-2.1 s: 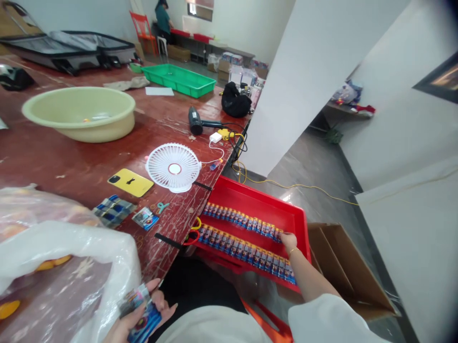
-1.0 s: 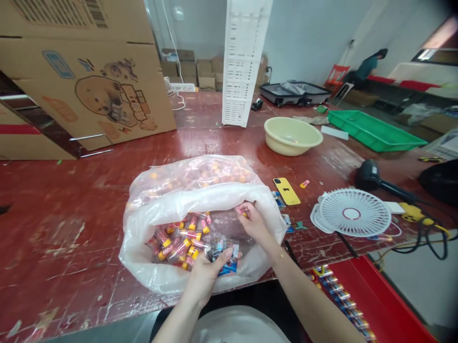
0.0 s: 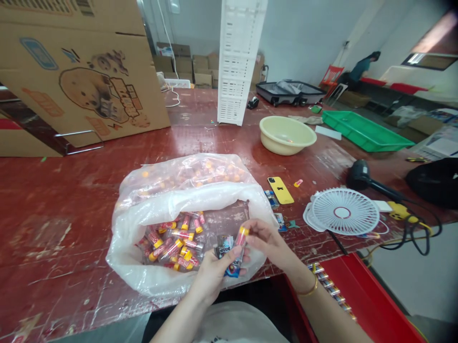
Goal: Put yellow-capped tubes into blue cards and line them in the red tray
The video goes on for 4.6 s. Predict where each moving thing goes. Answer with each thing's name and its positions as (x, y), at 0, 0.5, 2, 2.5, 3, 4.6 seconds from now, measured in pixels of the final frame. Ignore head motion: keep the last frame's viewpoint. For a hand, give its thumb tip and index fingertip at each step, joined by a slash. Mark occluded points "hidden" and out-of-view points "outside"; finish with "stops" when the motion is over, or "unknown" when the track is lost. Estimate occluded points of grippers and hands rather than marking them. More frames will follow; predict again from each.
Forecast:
stack of blue cards: (229, 257) (234, 251) hidden (264, 271) (213, 264) (233, 249)
yellow-capped pink tube: (242, 237) (250, 244) outside hidden hidden hidden
left hand: (241, 246)/(243, 246) (250, 250)/(252, 249) unknown
right hand: (244, 247)/(244, 234) (238, 267)/(249, 236) outside (400, 336)/(418, 335) (223, 204)/(220, 201) (235, 279)/(243, 236)

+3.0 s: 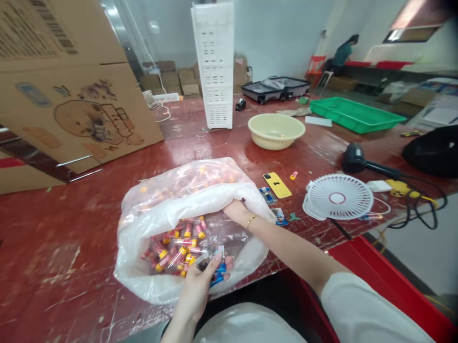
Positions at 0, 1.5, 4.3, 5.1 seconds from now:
stack of blue cards: (213, 267) (231, 250) hidden (242, 259)
left hand: (223, 254)/(225, 255) (242, 236)/(249, 243) unknown
right hand: (221, 207)/(218, 205) (236, 278)/(239, 236) unknown

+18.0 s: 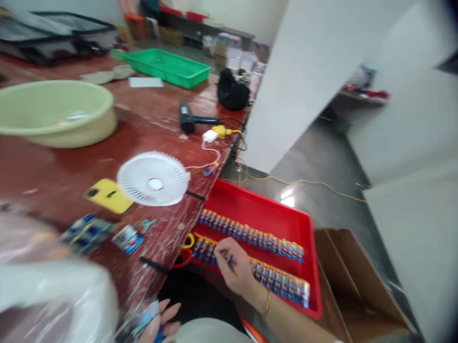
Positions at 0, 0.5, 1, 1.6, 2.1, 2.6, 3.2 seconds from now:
right hand: (220, 251)/(219, 249) outside outside unknown

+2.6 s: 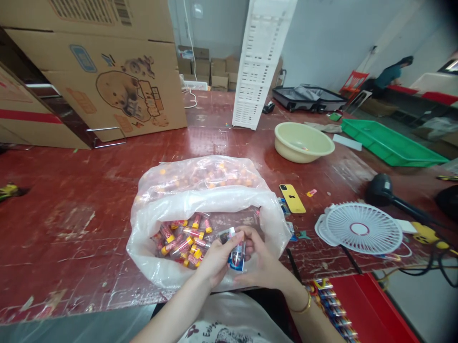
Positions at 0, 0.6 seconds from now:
stack of blue cards: (226, 237) (228, 246)
yellow-capped pink tube: (239, 252) (247, 244)
left hand: (243, 233)/(247, 235) (247, 248)/(249, 247)
right hand: (235, 283)/(237, 234) (235, 262)/(245, 238)

